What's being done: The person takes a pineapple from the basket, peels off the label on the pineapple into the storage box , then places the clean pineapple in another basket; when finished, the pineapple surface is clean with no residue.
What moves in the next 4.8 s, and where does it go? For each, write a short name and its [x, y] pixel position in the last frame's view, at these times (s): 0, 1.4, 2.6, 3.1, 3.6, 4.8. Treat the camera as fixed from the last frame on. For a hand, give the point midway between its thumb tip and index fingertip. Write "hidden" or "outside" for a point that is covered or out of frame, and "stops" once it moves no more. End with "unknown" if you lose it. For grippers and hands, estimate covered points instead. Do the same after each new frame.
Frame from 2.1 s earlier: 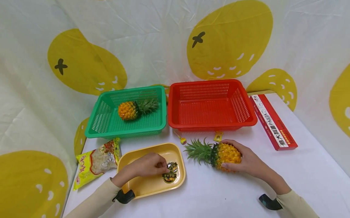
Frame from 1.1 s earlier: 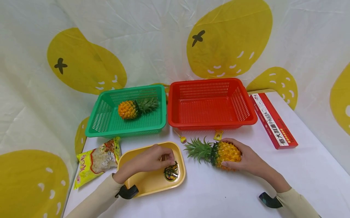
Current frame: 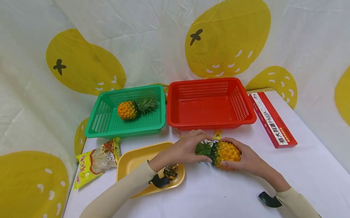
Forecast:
left hand: [216, 151] [224, 155] stops
right hand: [225, 152] [225, 150] [241, 134] [250, 116] [251, 110] [248, 108]

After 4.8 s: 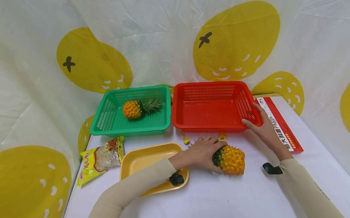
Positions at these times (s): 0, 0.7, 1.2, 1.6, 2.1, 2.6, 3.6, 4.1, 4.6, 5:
pineapple with green crown: [225, 159] [227, 162] [226, 152] [209, 136] [186, 117] [166, 108] [150, 109] [153, 113] [154, 116] [153, 116]
left hand: [229, 159] [230, 162] [228, 152] [211, 136] [187, 118] [169, 108] [151, 109] [154, 114] stops

